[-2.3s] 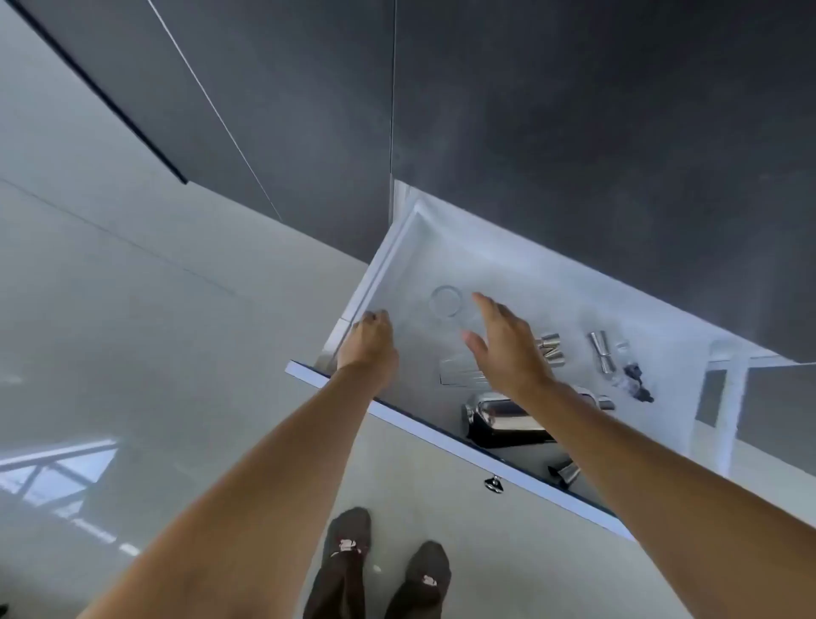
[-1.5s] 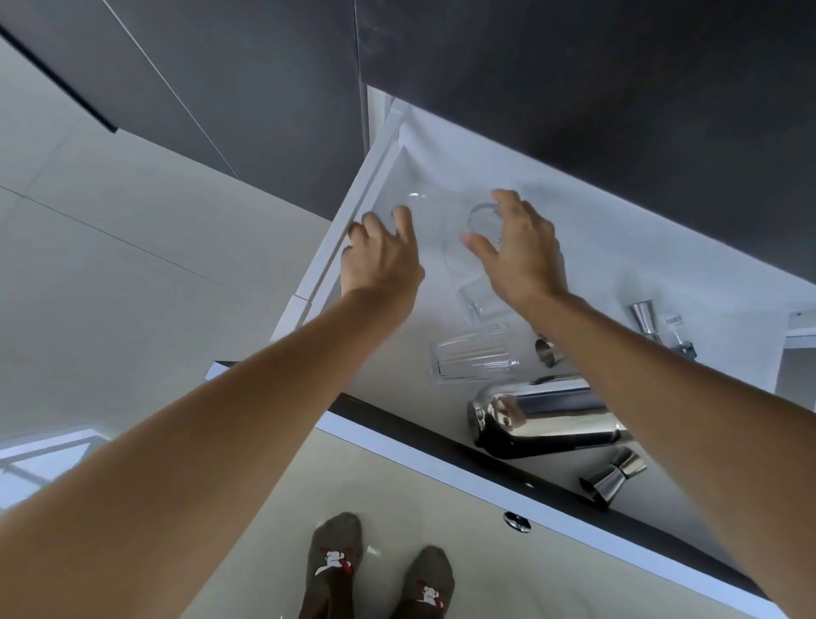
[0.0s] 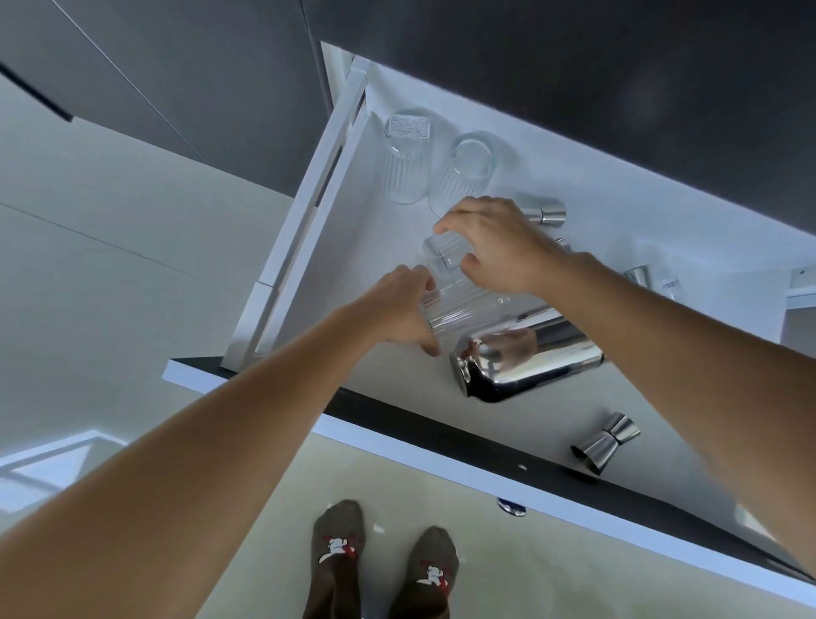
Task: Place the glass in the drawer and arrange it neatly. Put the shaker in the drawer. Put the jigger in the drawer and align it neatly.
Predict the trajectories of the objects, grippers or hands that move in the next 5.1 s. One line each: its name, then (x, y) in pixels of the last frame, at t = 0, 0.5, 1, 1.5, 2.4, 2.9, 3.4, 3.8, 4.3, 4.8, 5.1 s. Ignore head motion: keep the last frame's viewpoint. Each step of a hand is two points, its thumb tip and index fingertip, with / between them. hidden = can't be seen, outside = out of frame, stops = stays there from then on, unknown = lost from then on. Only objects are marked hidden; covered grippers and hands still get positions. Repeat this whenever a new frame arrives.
ribbed clear glass: (462, 310) (434, 311) (389, 243) (396, 213) (390, 205) stops
ribbed clear glass: (447, 255) (453, 255) (462, 222) (448, 227) stops
steel cocktail shaker: (535, 354) (535, 354) (535, 354) (535, 354) (513, 331) (405, 373) (420, 297) stops
steel jigger: (583, 281) (583, 281) (583, 281) (583, 281) (583, 281) (583, 281) (583, 281) (571, 266) (609, 281) (590, 234) (580, 228)
left hand: (439, 353)/(431, 287) (414, 343)/(402, 288) (400, 269)/(377, 212) (398, 227)/(378, 169) (490, 343)/(476, 308) (373, 391)/(405, 324) (508, 285)/(514, 251) (529, 218)/(528, 212) (524, 239)/(510, 226) (538, 230)/(534, 213) (517, 241)/(504, 203)
right hand: (469, 254)/(439, 223) (478, 254)/(443, 225) (442, 255)/(472, 205) (429, 248)/(465, 206) (566, 298)/(572, 300) (455, 377)/(480, 383) (545, 300)/(549, 288) (562, 278)/(553, 236) (597, 273)/(604, 252) (581, 240)/(594, 219) (658, 263)/(653, 224)

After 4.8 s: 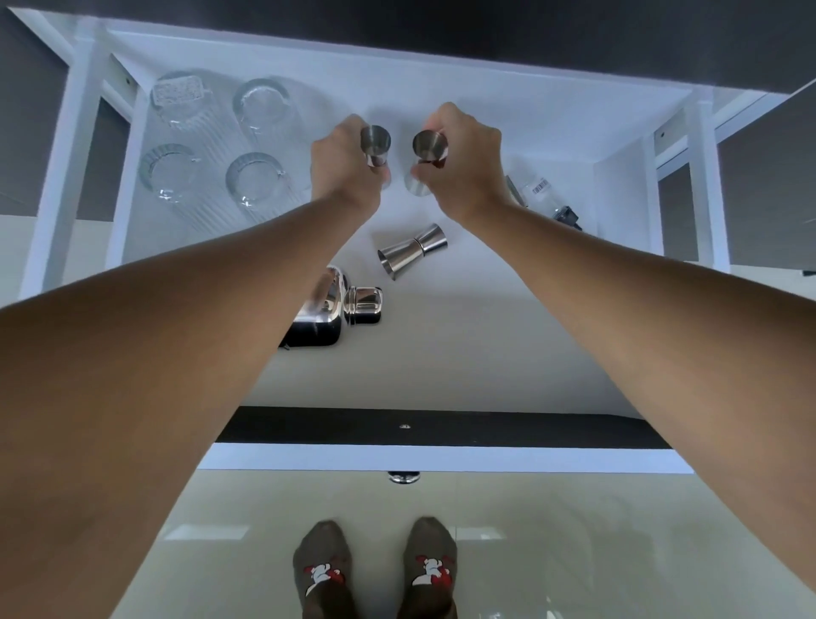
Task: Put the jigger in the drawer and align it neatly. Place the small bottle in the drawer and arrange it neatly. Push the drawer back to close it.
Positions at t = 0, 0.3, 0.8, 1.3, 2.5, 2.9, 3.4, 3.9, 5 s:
steel jigger: (412, 251) (412, 251) (405, 203) (375, 182) (374, 202) stops
steel jigger: (514, 191) (503, 201) (485, 218) (427, 199) (422, 209) stops
small clear dropper bottle with black cap: (549, 200) (549, 200) (549, 200) (549, 200) (526, 219) (518, 175) (516, 181) (516, 181) hidden
small clear dropper bottle with black cap: (573, 242) (573, 242) (573, 242) (573, 242) (577, 236) (574, 183) (559, 186) (559, 186) hidden
white drawer with dark front: (398, 262) (398, 262) (398, 262) (398, 262) (398, 262) (398, 262) (398, 262) (398, 262) (409, 188)
left hand: (378, 169)/(369, 153) (360, 189)/(337, 153) (402, 224)/(386, 211) (381, 218)/(372, 197) (521, 222)/(525, 204) (512, 187)/(515, 167) (514, 216)/(500, 162) (268, 439)/(209, 376) (280, 199)/(100, 195)
right hand: (424, 166)/(431, 140) (508, 165)/(491, 128) (495, 227)/(512, 220) (428, 205)/(431, 183) (582, 255)/(598, 229) (560, 204)/(576, 186) (551, 234)/(581, 205) (552, 419)/(588, 392) (532, 224)/(667, 233)

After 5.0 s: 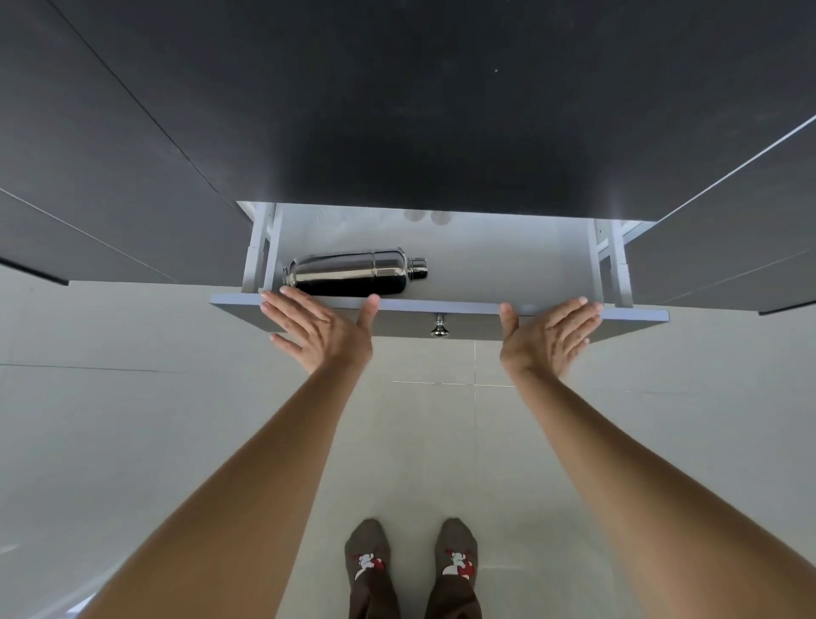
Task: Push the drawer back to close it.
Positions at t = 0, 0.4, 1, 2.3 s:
white drawer with dark front: (437, 274) (439, 246) (440, 229) (445, 227)
left hand: (373, 291)/(282, 291) (375, 235)/(286, 240) (377, 207)/(287, 212) (349, 267)/(294, 220)
right hand: (507, 299)/(585, 303) (507, 244)/(586, 256) (507, 214)/(587, 234) (562, 277)/(615, 239)

